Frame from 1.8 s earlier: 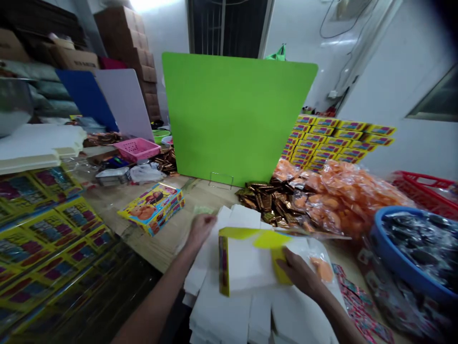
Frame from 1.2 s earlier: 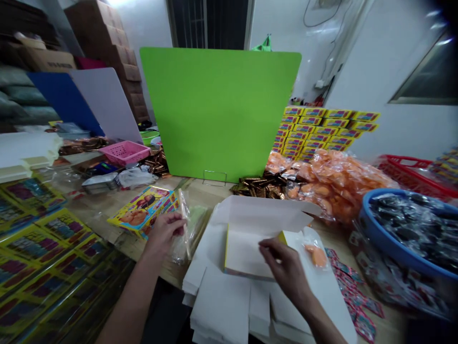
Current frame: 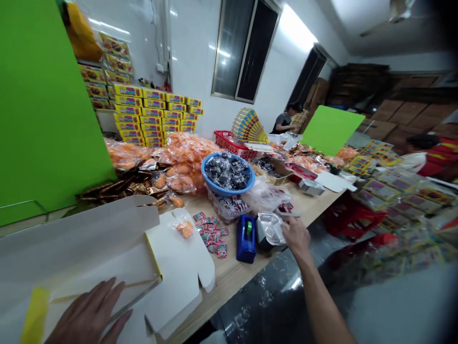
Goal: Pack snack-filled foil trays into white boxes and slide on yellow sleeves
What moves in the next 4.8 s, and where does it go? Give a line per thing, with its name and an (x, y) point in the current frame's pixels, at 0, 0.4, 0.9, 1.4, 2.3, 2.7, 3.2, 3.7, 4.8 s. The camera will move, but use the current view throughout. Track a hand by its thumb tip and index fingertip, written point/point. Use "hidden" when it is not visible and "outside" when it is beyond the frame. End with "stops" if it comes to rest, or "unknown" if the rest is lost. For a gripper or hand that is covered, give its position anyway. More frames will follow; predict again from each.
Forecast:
foil tray: (271, 228) (275, 229) (226, 247) (195, 251) (217, 234) (218, 229) (220, 226) (216, 223) (105, 293)
small pink and teal sachet: hidden hidden hidden (214, 226) (217, 241) (218, 236) (220, 234) (216, 232) hidden
small red and white sachet: hidden hidden hidden hidden hidden (233, 209) (218, 226) (212, 223) (86, 298)
wrapped round black snack: hidden hidden hidden hidden hidden hidden hidden (226, 178) (107, 303)
left hand: (134, 307)/(133, 282) (240, 261)/(239, 256) (222, 246)/(214, 233) (192, 255)/(187, 236) (215, 239)/(212, 224) (216, 233)/(212, 220) (219, 231)/(215, 219) (207, 218)/(208, 215) (31, 324)/(52, 300)
right hand: (282, 223)/(282, 224) (289, 223)/(289, 227) (242, 224)/(238, 230) (219, 226)/(219, 228) (232, 211)/(229, 211) (233, 204)/(232, 207) (231, 197)/(231, 201) (228, 182)/(221, 176) (126, 277)/(123, 278)

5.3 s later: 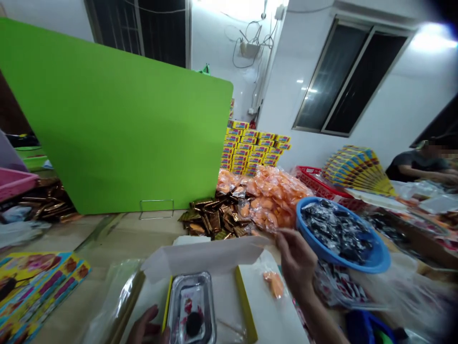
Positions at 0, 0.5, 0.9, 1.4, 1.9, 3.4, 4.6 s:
wrapped orange snack: hidden hidden (243, 199) (307, 226) (194, 308) (194, 296) (194, 296)
wrapped orange snack: (274, 284) (274, 284) (274, 284) (274, 284) (274, 284) (265, 276) (231, 316)
gold foil packet: hidden hidden hidden (184, 196) outside (202, 321) (202, 321)
gold foil packet: hidden hidden hidden (179, 208) outside (148, 319) (148, 319)
right hand: (275, 237)/(273, 233) (240, 197)/(236, 189) (248, 194)/(245, 200) (312, 219)/(311, 216) (206, 317)/(198, 318) (275, 289)/(269, 285) unknown

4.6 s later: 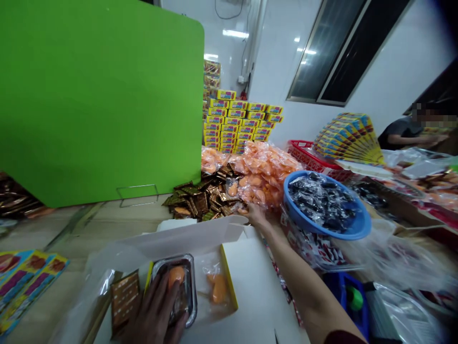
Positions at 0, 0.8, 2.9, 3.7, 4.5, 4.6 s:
yellow printed snack box: (190, 268) (190, 268) (197, 272) (192, 277) (187, 282) (188, 282)
left hand: (180, 311)/(183, 279) (183, 312)/(182, 285) (155, 308)/(162, 266) (164, 291)/(166, 256) (142, 269)/(155, 266) (144, 269)/(160, 265)

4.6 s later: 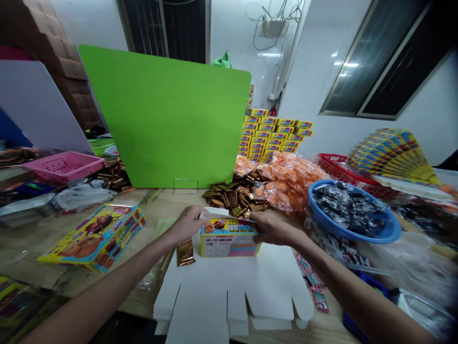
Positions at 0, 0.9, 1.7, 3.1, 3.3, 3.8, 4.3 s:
yellow printed snack box: (230, 238) (235, 236) (237, 238) (235, 238) (228, 240) (78, 223) (78, 229)
left hand: (206, 221)/(213, 222) (232, 231)/(241, 225) (231, 232)/(239, 227) (237, 247)/(244, 226) (221, 243)/(231, 230) (109, 214)/(115, 204) (172, 253)/(172, 257)
right hand: (258, 238)/(254, 229) (406, 334)/(394, 334) (375, 335)/(366, 338) unknown

